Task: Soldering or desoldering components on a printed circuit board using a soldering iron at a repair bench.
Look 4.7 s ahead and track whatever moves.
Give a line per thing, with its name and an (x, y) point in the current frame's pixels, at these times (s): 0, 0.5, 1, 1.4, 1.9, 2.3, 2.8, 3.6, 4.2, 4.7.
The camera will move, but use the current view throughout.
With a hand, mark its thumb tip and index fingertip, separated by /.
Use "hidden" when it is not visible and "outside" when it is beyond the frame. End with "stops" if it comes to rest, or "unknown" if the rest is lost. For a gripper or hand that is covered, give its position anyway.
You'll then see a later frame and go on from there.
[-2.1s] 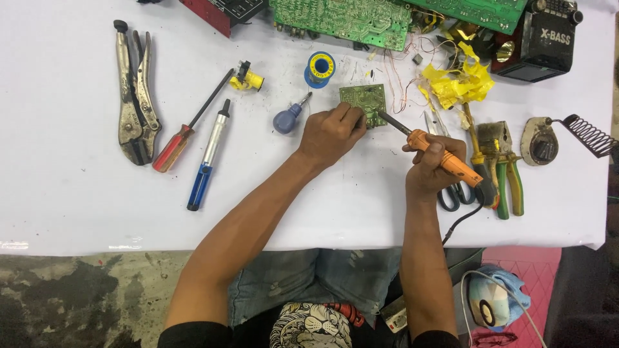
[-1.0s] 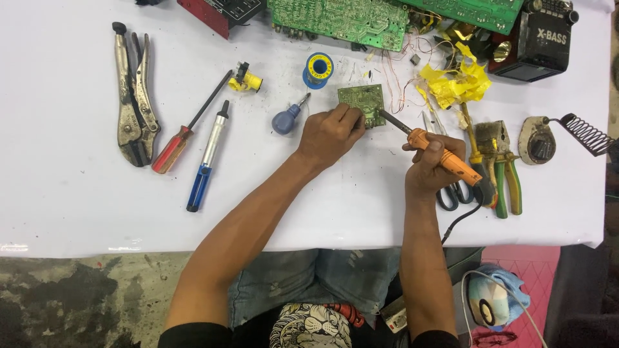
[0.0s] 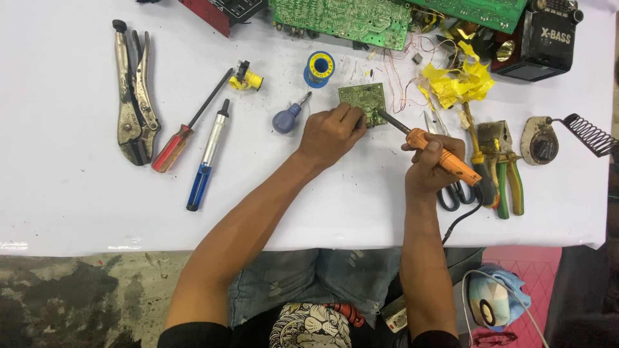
orange soldering iron: (429, 146) (430, 144) (432, 148) (432, 148) (430, 146) (437, 123) (399, 124) (402, 124) (400, 122) (426, 118)
left hand: (362, 117)/(359, 116) (362, 116)/(359, 115) (362, 117)/(357, 116) (362, 116)/(358, 115) (363, 118)/(359, 115) (365, 121)/(363, 120) (365, 132)/(367, 129) (365, 130)/(366, 127) (365, 131)/(365, 130) (348, 118)/(347, 115)
right hand: (436, 141)/(427, 136) (437, 140)/(429, 134) (440, 141)/(430, 137) (439, 141)/(430, 137) (436, 140)/(427, 135) (427, 137)/(440, 115) (379, 135)/(389, 123) (385, 133)/(398, 121) (379, 130)/(398, 117) (413, 126)/(425, 112)

